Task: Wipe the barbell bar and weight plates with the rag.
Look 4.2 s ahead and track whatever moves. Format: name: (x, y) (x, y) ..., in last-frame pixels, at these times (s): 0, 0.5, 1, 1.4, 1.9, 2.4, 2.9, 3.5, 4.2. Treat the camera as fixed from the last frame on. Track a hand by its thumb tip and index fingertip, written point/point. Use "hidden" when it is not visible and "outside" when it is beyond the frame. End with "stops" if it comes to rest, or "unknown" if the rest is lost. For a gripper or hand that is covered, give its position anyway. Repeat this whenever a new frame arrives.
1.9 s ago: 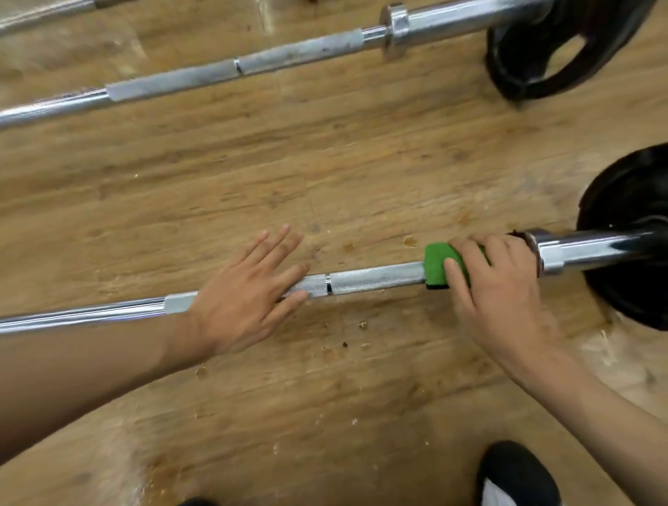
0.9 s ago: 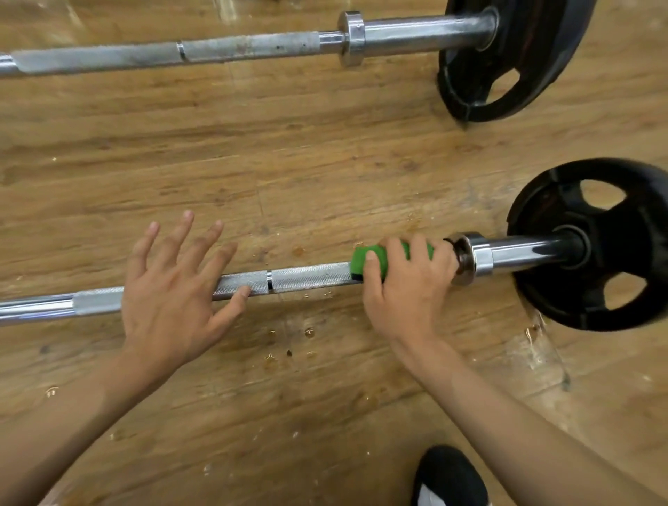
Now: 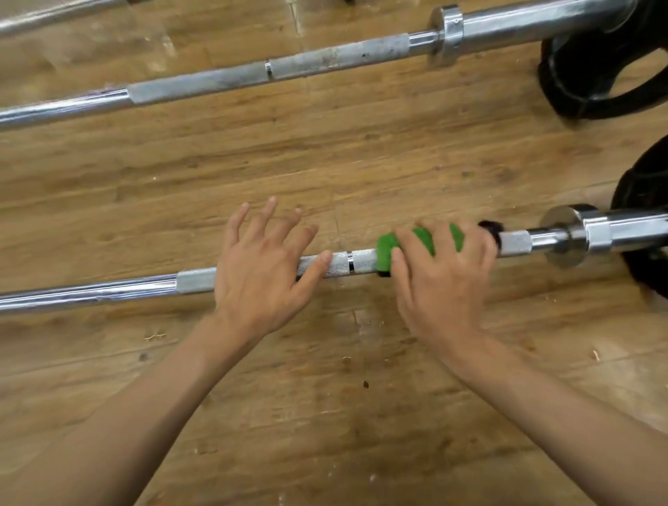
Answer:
green and black rag: (426, 244) (433, 225) (401, 237) (455, 233) (423, 238) (433, 268) (415, 300) (369, 318) (448, 348)
chrome barbell with black plates: (344, 263) (359, 245) (340, 252) (350, 257) (351, 265) (357, 295) (348, 323) (334, 330) (351, 362)
left hand: (324, 248)/(306, 229) (316, 235)/(300, 210) (314, 237)/(300, 212) (319, 247)/(301, 222) (324, 264)/(307, 236) (323, 290)/(311, 263) (316, 316)/(305, 299) (317, 324)/(299, 309) (319, 370)/(301, 334)
right hand: (403, 238)/(407, 222) (413, 227)/(423, 207) (378, 240)/(385, 220) (431, 231)/(434, 216) (395, 231)/(400, 233) (420, 257)/(425, 267) (431, 283)/(433, 290) (367, 311)/(380, 308) (445, 341)/(452, 318)

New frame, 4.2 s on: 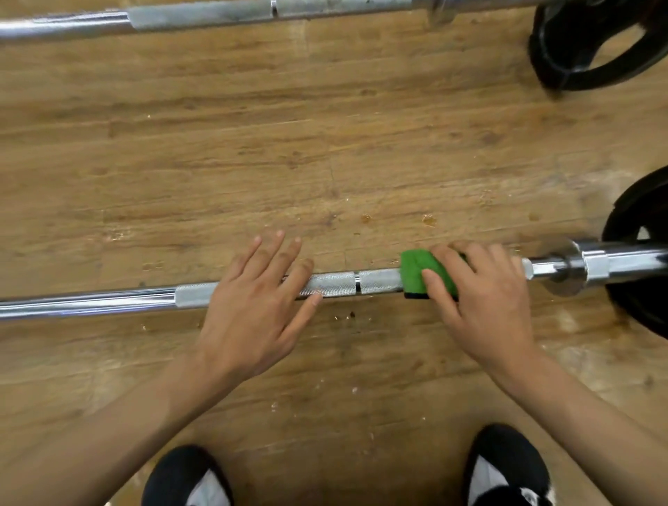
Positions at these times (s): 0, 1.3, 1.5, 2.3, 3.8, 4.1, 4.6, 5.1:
green and black rag: (430, 273) (301, 241) (228, 227) (286, 219) (296, 341) (210, 372) (330, 430) (338, 434)
chrome barbell with black plates: (344, 284) (183, 258) (173, 244) (190, 231) (184, 345) (164, 370) (171, 424) (186, 424)
left hand: (317, 286)/(300, 261) (144, 232)/(142, 207) (145, 212)/(151, 202) (151, 200)/(154, 212) (132, 348)/(120, 296) (139, 383)/(117, 320) (139, 446)/(99, 376) (169, 429)/(161, 347)
right hand: (428, 264)/(436, 250) (296, 236)/(312, 219) (201, 212)/(222, 218) (275, 212)/(297, 198) (293, 352)/(272, 309) (202, 386)/(192, 338) (324, 449)/(297, 389) (361, 436)/(288, 431)

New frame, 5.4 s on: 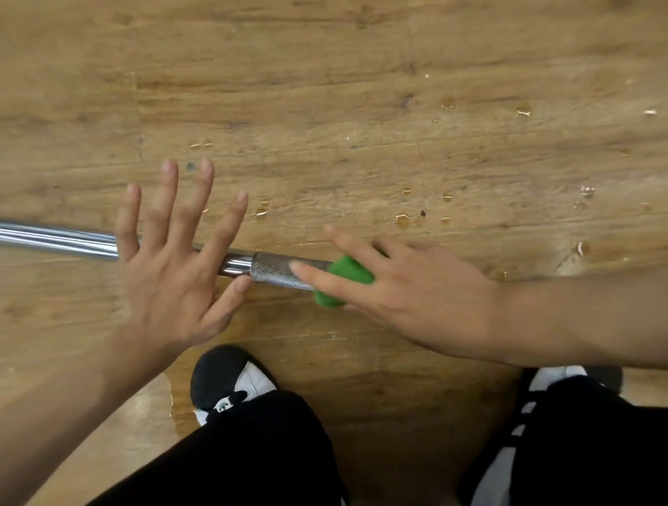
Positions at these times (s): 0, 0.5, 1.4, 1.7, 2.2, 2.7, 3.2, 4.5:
green and black rag: (347, 278) (423, 225) (358, 134) (454, 165) (440, 129) (340, 99) (349, 104) (348, 100)
chrome barbell with black plates: (271, 268) (272, 202) (246, 157) (289, 168) (290, 146) (241, 99) (236, 101) (247, 115)
left hand: (255, 261)/(239, 186) (242, 194)/(205, 157) (256, 145)/(205, 109) (244, 162)/(198, 107) (256, 141)/(192, 90) (246, 118)/(198, 79) (187, 129)/(208, 57) (187, 136)/(213, 68)
right hand: (359, 283)/(293, 249) (431, 224)/(417, 180) (304, 117)/(312, 132) (433, 160)/(445, 149) (413, 104)/(410, 116) (310, 81)/(314, 85) (299, 79)/(328, 88) (318, 87)/(329, 87)

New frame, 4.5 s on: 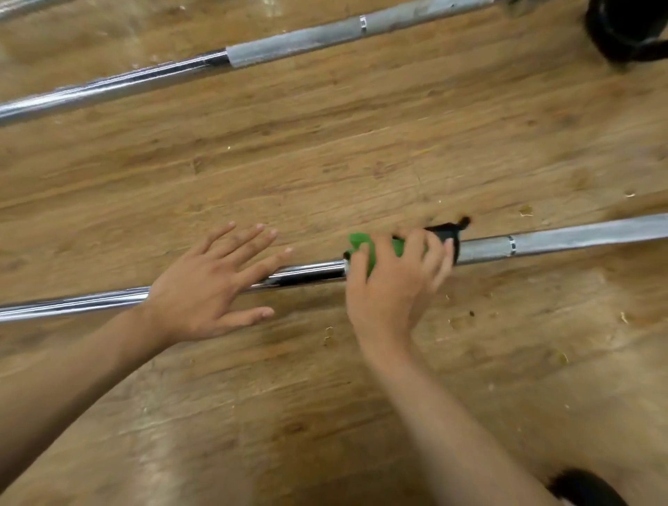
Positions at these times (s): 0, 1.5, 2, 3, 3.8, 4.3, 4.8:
green and black rag: (399, 248) (307, 313) (298, 334) (250, 329) (336, 316) (350, 330) (312, 380)
chrome barbell with black plates: (318, 272) (262, 326) (248, 347) (202, 340) (218, 327) (225, 341) (207, 393)
left hand: (275, 300)/(287, 243) (271, 327)/(265, 289) (245, 347)/(247, 299) (182, 328)/(177, 288) (180, 312)/(173, 276) (188, 338)/(175, 294) (174, 397)/(176, 334)
right hand: (374, 244)/(379, 240) (286, 322)/(293, 301) (274, 340)/(281, 317) (223, 334)/(238, 315) (325, 320)/(327, 278) (364, 337)/(313, 314) (344, 369)/(276, 362)

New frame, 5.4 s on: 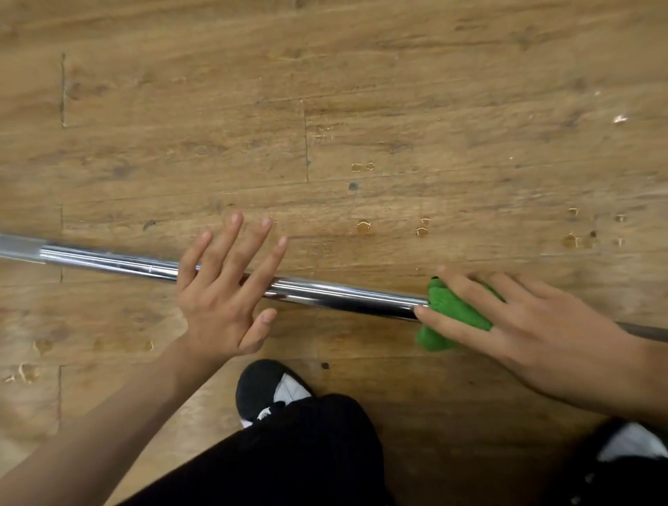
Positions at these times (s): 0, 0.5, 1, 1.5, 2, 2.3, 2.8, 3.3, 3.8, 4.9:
green and black rag: (459, 310) (443, 273) (358, 190) (397, 164) (393, 158) (399, 154) (406, 142) (403, 125) (281, 116) (308, 133)
chrome barbell with black plates: (318, 294) (335, 262) (306, 188) (310, 168) (316, 148) (294, 150) (279, 139) (242, 121) (217, 116) (249, 131)
left hand: (281, 293)/(281, 227) (288, 249)/(289, 197) (301, 169)/(297, 121) (306, 145)/(284, 94) (283, 175)/(284, 104) (226, 161)/(228, 92) (203, 159)/(224, 99) (190, 145)/(226, 98) (199, 124)/(227, 77) (205, 154)/(223, 103)
right hand: (483, 319)/(411, 285) (482, 279)/(406, 262) (351, 210)/(334, 155) (371, 174)/(384, 135) (368, 162)/(382, 129) (370, 156)/(383, 123) (375, 137)/(398, 114) (376, 123)/(408, 104) (259, 123)/(273, 96) (286, 116)/(311, 112)

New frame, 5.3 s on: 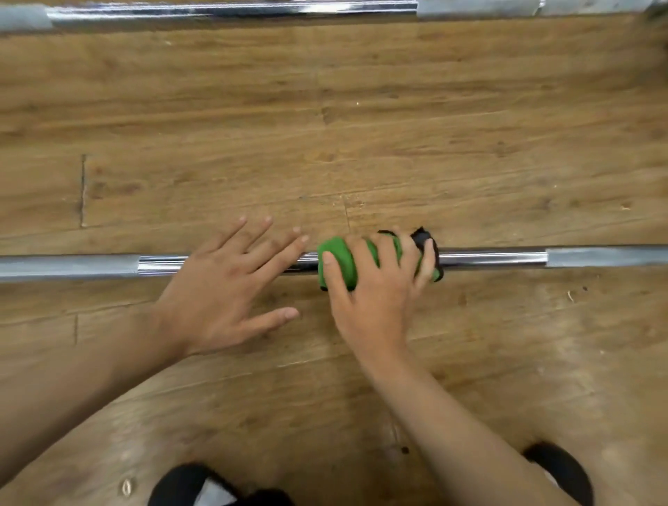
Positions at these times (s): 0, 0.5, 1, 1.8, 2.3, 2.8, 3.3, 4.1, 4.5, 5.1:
green and black rag: (372, 257) (357, 306) (355, 348) (439, 349) (380, 292) (378, 267) (386, 264) (200, 262) (364, 276) (309, 271)
chrome barbell with black plates: (311, 262) (293, 315) (438, 356) (342, 349) (301, 298) (298, 270) (255, 265) (133, 267) (204, 275) (223, 274)
left hand: (296, 302)/(297, 242) (258, 354)/(289, 293) (250, 399)/(288, 338) (264, 370)/(302, 322) (280, 327)/(290, 261) (290, 308)/(285, 241) (156, 301)/(181, 236) (105, 275)/(143, 233) (116, 281)/(144, 233) (138, 248)/(157, 210)
right hand: (339, 251)/(354, 244) (319, 297)/(336, 292) (326, 336)/(332, 338) (400, 341)/(413, 322) (345, 282)/(356, 274) (347, 253)/(352, 251) (349, 248)/(359, 246) (168, 251)/(191, 245) (342, 257)/(354, 255) (269, 265)/(289, 256)

